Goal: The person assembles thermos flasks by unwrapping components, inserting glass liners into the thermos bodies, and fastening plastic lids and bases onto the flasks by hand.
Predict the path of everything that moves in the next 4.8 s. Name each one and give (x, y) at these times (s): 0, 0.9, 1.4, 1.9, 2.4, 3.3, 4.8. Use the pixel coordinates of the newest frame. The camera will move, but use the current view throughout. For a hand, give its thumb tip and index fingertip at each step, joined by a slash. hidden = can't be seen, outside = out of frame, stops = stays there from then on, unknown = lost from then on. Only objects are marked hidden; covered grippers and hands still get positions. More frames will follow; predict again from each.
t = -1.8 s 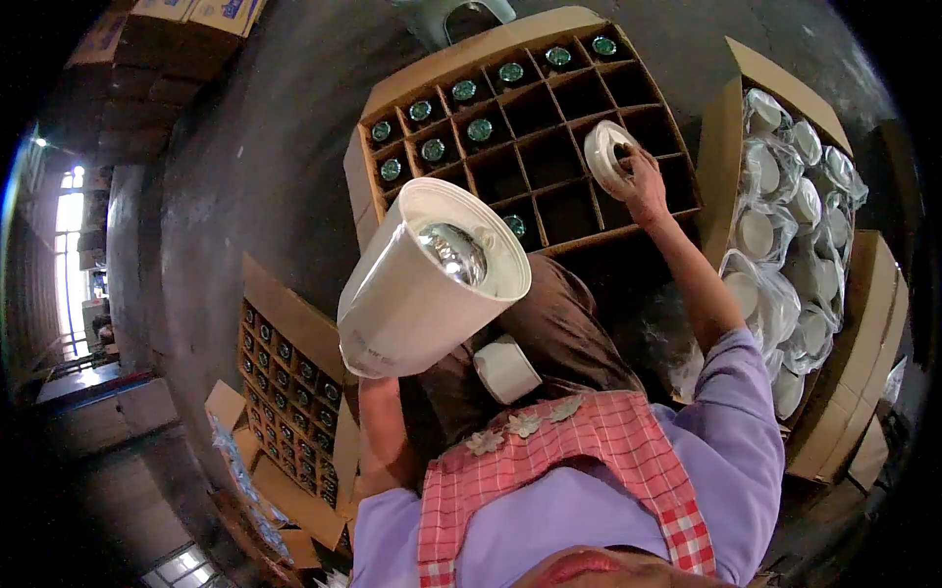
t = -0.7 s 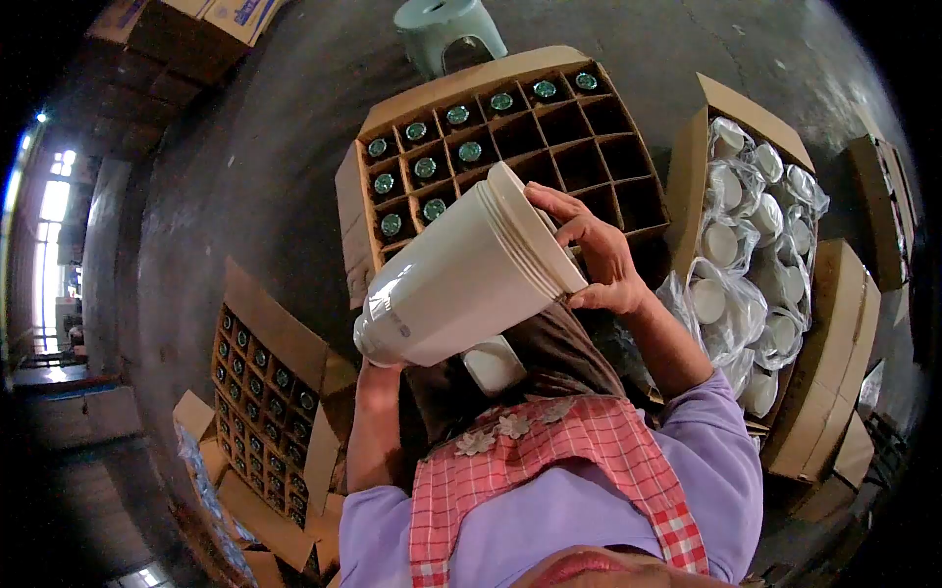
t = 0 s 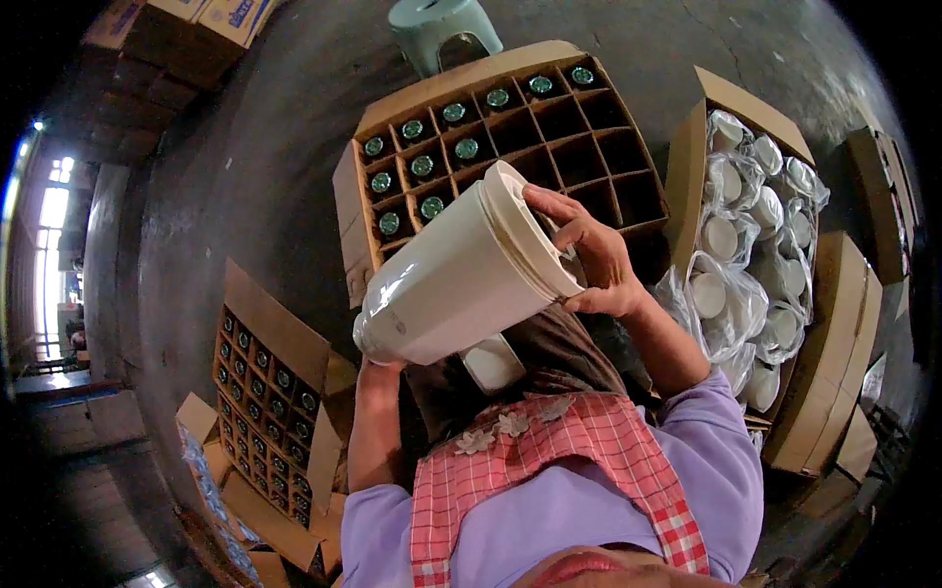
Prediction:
white thermos body: (449, 279) (473, 270) (485, 273) (492, 260) (513, 278) (557, 269) (559, 293)
white threaded base ring: (533, 231) (560, 212) (572, 214) (576, 193) (606, 249) (655, 251) (675, 243)
left hand: (382, 310)/(396, 282) (390, 304)/(398, 289) (408, 294)/(409, 276) (407, 290)/(411, 274) (427, 286)/(432, 272) (442, 265)/(438, 247) (441, 301)/(451, 280)
right hand: (571, 306)/(560, 253) (592, 227)/(573, 207) (594, 234)/(578, 224) (601, 227)/(592, 223) (611, 262)/(609, 242) (664, 258)/(662, 236) (662, 247)/(655, 236)

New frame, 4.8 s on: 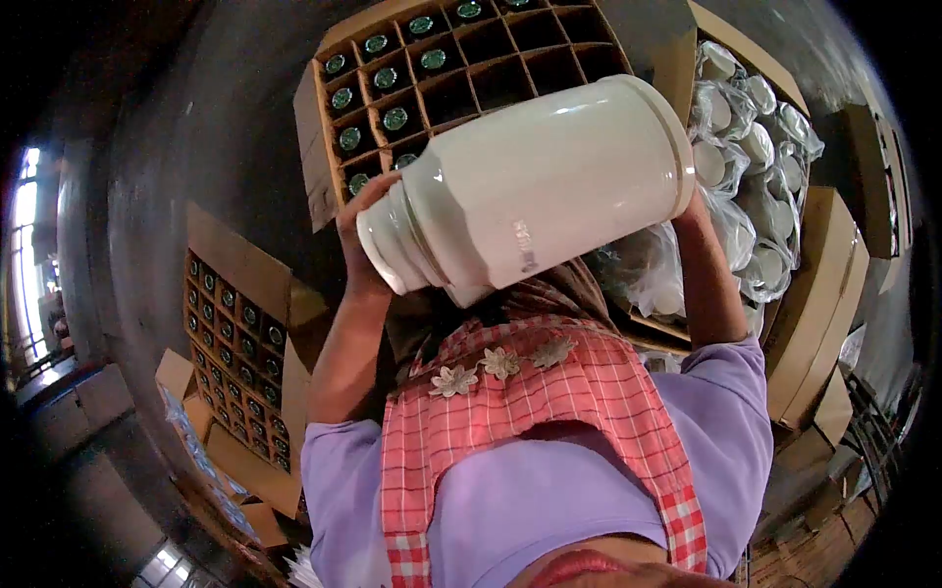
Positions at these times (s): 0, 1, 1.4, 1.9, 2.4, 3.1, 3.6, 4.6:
white thermos body: (530, 188) (413, 313) (321, 266) (330, 198) (361, 240) (439, 175) (458, 206) (452, 211)
white threaded base ring: (665, 140) (407, 248) (250, 225) (260, 208) (194, 198) (388, 97) (449, 115) (434, 138)
white cup lid: (468, 294) (455, 287) (449, 284) (411, 229) (551, 284) (517, 275) (487, 316) (477, 309)
clear plastic bag: (640, 268) (640, 268) (640, 268) (640, 268) (640, 268) (659, 253) (567, 121) (463, 129)
left hand: (393, 197)/(405, 174) (361, 268)/(362, 243) (301, 305)/(307, 285) (341, 253)/(350, 246) (346, 248)/(337, 206) (381, 207)/(374, 182) (427, 96)/(446, 96) (327, 212)/(338, 222)
right hand: (649, 149)/(640, 137) (459, 198)/(445, 184) (462, 289)/(424, 248) (456, 288)/(453, 214) (535, 224)/(486, 255) (662, 246)/(683, 233) (495, 115)/(497, 103) (554, 211)/(548, 203)

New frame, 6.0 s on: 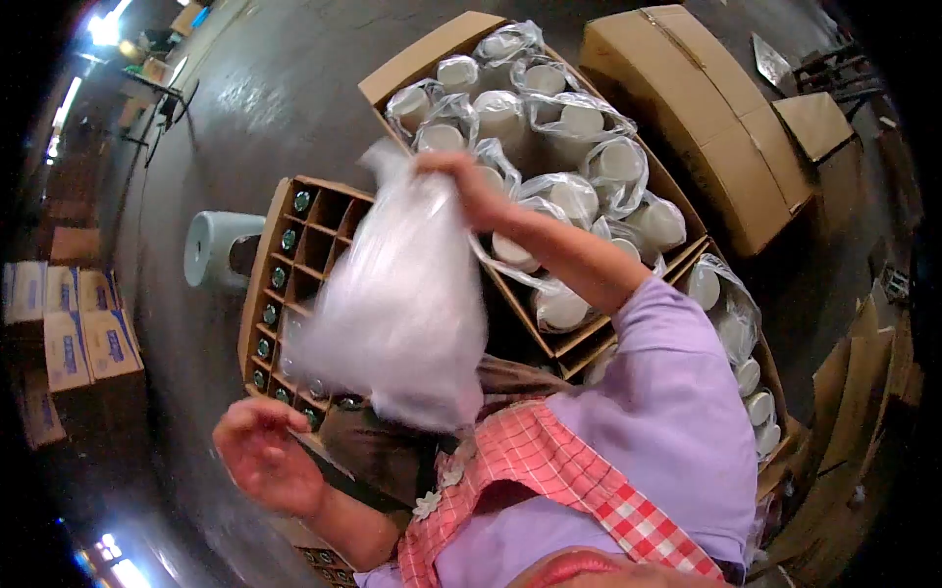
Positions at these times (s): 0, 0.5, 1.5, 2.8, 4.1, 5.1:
white thermos body: (397, 316) (537, 137) (532, 129) hidden hidden hidden
clear plastic bag: (400, 294) (558, 137) (541, 120) hidden hidden hidden
white thermos body: hidden hidden hidden (340, 425) (355, 431) (254, 439)
white threaded base ring: hidden hidden hidden hidden (309, 359) (239, 381)
white cup lid: hidden hidden hidden (461, 460) (433, 475) (429, 459)
clear plastic bag: hidden hidden hidden (389, 413) (492, 340) (492, 340)
left hand: (272, 460)/(252, 414) (315, 359)/(312, 343) (326, 368)/(327, 357) (344, 433)/(340, 426) (339, 489)/(317, 457) (278, 501)/(263, 491)
right hand: (427, 203)/(419, 188) (558, 156)/(561, 152) (581, 69)/(581, 68) (305, 414)/(278, 393) (307, 366)/(308, 356) (239, 383)/(240, 377)

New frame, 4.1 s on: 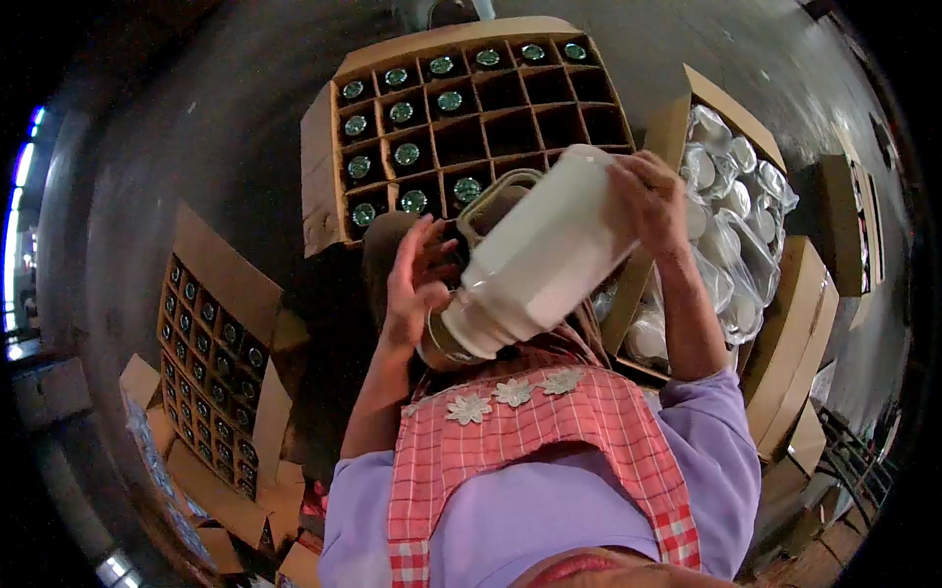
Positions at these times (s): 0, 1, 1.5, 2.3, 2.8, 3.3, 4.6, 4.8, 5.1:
white thermos body: (542, 253) (422, 124) (408, 133) (350, 178) (328, 193) (350, 236) (507, 200) (493, 207) (499, 234)
white threaded base ring: (606, 165) (508, 76) (481, 83) (520, 131) stops
white cup lid: (445, 343) (460, 326) stops
silver glass liner: (449, 101) (449, 101) (449, 101) (449, 101) (440, 58) (470, 275) (468, 182) (455, 193) (471, 227)
left hand: (456, 282)/(437, 221) (319, 208)/(300, 178) (321, 191)/(307, 170) (288, 222)/(298, 214) (264, 243)/(275, 230) (260, 222)/(288, 191) (515, 240)/(421, 97) (506, 254)/(399, 103) (513, 283)/(435, 147)
right hand: (615, 170)/(610, 162) (535, 79)/(514, 73) (486, 87)/(484, 84) (461, 108)/(459, 95) (463, 45)/(458, 21) (415, 172)/(422, 169) unknown

